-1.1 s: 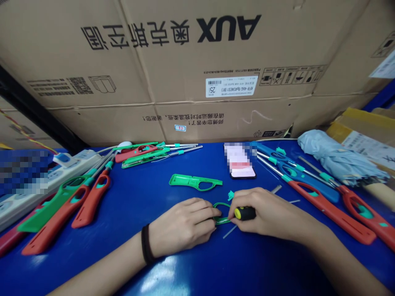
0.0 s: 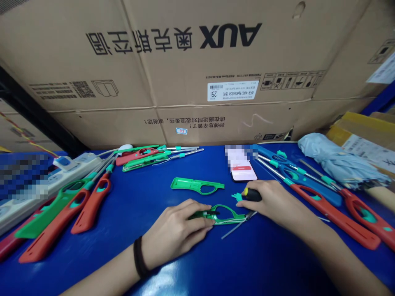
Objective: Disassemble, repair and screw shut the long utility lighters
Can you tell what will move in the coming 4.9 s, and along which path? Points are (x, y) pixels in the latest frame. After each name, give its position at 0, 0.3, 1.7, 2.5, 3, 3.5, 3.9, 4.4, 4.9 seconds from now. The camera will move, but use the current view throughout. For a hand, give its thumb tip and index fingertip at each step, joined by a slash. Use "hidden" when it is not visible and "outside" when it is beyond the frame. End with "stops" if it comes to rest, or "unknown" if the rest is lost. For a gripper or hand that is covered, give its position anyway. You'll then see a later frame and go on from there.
black and yellow screwdriver: (253, 195) (257, 195) (245, 210) (242, 211) (240, 212) (235, 218) (233, 220) (234, 224) (242, 218)
open green lighter body with metal nozzle: (219, 216) (218, 216) (211, 211) (210, 211) (209, 212) stops
teal lighter trigger: (238, 197) (241, 195) (222, 207) (219, 209) (217, 209) (216, 210) (215, 209) stops
left hand: (209, 227)/(216, 225) (208, 227)/(216, 223) (205, 222)/(216, 216) stops
right hand: (239, 201)/(244, 199) (248, 198)/(250, 201) (237, 210)/(233, 214) (237, 214)/(228, 215) (237, 213)/(226, 213) (238, 217)/(229, 219) (237, 215)/(228, 220) (236, 218)/(223, 220) (240, 220)/(217, 213)

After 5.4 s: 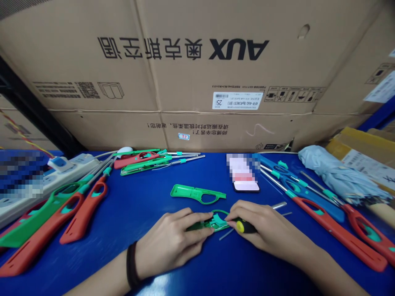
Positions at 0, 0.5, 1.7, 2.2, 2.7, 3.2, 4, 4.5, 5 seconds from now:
black and yellow screwdriver: (247, 227) (244, 232) (241, 232) (244, 232) (250, 230) (252, 231) (246, 237) (244, 239) (269, 209)
open green lighter body with metal nozzle: (209, 223) (212, 224) (209, 224) (213, 223) (213, 223) (210, 225) (210, 227) (211, 230) (217, 230)
left hand: (203, 238)/(217, 232) (203, 239)/(219, 232) (202, 239)/(216, 233) (204, 240)/(217, 231) (203, 238)/(213, 234) (205, 240)/(214, 224) (207, 238)/(212, 231) (211, 243)/(216, 236) (213, 246)/(216, 238)
right hand: (238, 226)/(226, 225) (242, 229)/(227, 229) (244, 228)/(225, 228) (238, 227)/(222, 226) (236, 225)/(227, 228) (234, 233)/(229, 231) (232, 232)/(227, 234) (233, 233)/(225, 235) (246, 205)/(242, 204)

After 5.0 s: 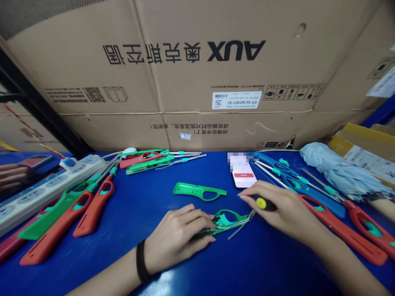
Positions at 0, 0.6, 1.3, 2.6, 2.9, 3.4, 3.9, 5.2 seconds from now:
black and yellow screwdriver: (267, 205) (253, 224) (274, 206) (264, 209) (265, 211) (267, 213) (271, 240) (235, 226)
open green lighter body with metal nozzle: (217, 225) (216, 225) (217, 224) (216, 223) (216, 223) (215, 223) (213, 221) (209, 221)
left hand: (214, 240)/(216, 232) (213, 239)/(216, 231) (212, 237)/(216, 229) (211, 236)/(215, 228) (212, 236)/(216, 228) (210, 233)/(214, 225) (208, 228)/(211, 222) (207, 230)/(207, 222)
right hand: (246, 201)/(241, 200) (238, 227)/(236, 230) (257, 215)/(257, 213) (247, 216)/(245, 217) (247, 216)/(248, 221) (248, 219)/(247, 223) (271, 235)/(241, 223) (223, 226)/(219, 227)

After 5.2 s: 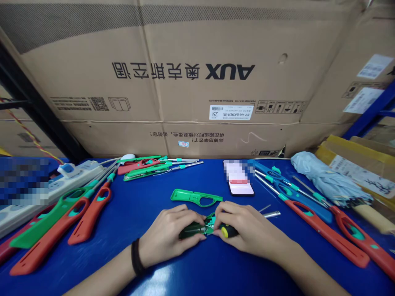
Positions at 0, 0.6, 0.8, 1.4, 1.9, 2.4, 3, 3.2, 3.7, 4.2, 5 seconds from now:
black and yellow screwdriver: (230, 232) (230, 235) (231, 234) (228, 234) (226, 236) (226, 235) (224, 234) (224, 234) (223, 236) (221, 234) (219, 236)
left hand: (203, 236)/(204, 228) (205, 238)/(212, 232) (204, 238)/(212, 230) (204, 238)/(206, 231) (204, 238)/(209, 232) (204, 238)/(208, 231) (204, 238)/(208, 231) (204, 239)/(208, 231) (204, 239)/(209, 231) (203, 238)/(207, 229) (203, 235)/(204, 231)
right hand: (219, 232)/(215, 233) (217, 235)/(211, 235) (218, 233)/(211, 234) (221, 229)/(211, 233) (221, 233)/(213, 233) (225, 235)/(217, 233) (222, 230)/(215, 230) (227, 231)/(216, 231) (225, 226)/(214, 230) (223, 227)/(213, 229) (219, 228)/(211, 229)

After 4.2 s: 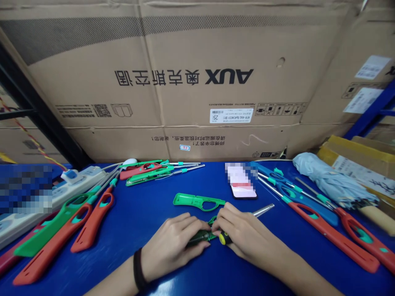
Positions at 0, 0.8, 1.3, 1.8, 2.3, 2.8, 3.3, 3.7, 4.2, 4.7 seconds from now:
black and yellow screwdriver: (225, 238) (223, 241) (244, 222) (243, 220) (239, 224) (235, 226) (239, 230) (235, 231) (252, 213) (241, 222)
open green lighter body with metal nozzle: (209, 233) (208, 233) (207, 228) (209, 223) stops
left hand: (207, 242)/(211, 233) (207, 240)/(207, 235) (202, 235)/(206, 231) (200, 235)/(213, 230) stops
right hand: (227, 231)/(217, 233) (223, 232)/(215, 234) (232, 221)/(229, 222) (233, 222)/(229, 223) (226, 226)/(224, 225) (229, 228)/(223, 228) (231, 228)/(224, 230) (230, 233)/(225, 234) (236, 219)/(233, 216) (234, 224)/(229, 226)

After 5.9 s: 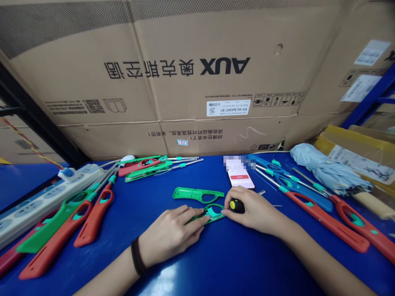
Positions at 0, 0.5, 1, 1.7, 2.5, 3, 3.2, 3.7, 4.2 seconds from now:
black and yellow screwdriver: (238, 206) (237, 206) (236, 206) (239, 202) (246, 199) (242, 205) (244, 201) (256, 196) (248, 202)
green lighter cover shell: (197, 195) (197, 195) (197, 195) (203, 194) (197, 194) (201, 205) (202, 206) (200, 203) (202, 209)
left hand: (202, 227)/(210, 220) (202, 228)/(207, 223) (202, 228)/(207, 223) (193, 203)/(205, 194) (199, 204)/(200, 187) (200, 217)/(202, 196) (198, 220)/(199, 204) (197, 216)/(196, 204) (198, 222)/(197, 209)
right hand: (225, 210)/(228, 210) (224, 211)/(228, 212) (225, 210)/(228, 211) (226, 200)/(226, 203) (227, 198)/(220, 176) (227, 209)/(223, 204) (230, 208)/(226, 203) (240, 203)/(233, 191) (233, 208)/(233, 209)

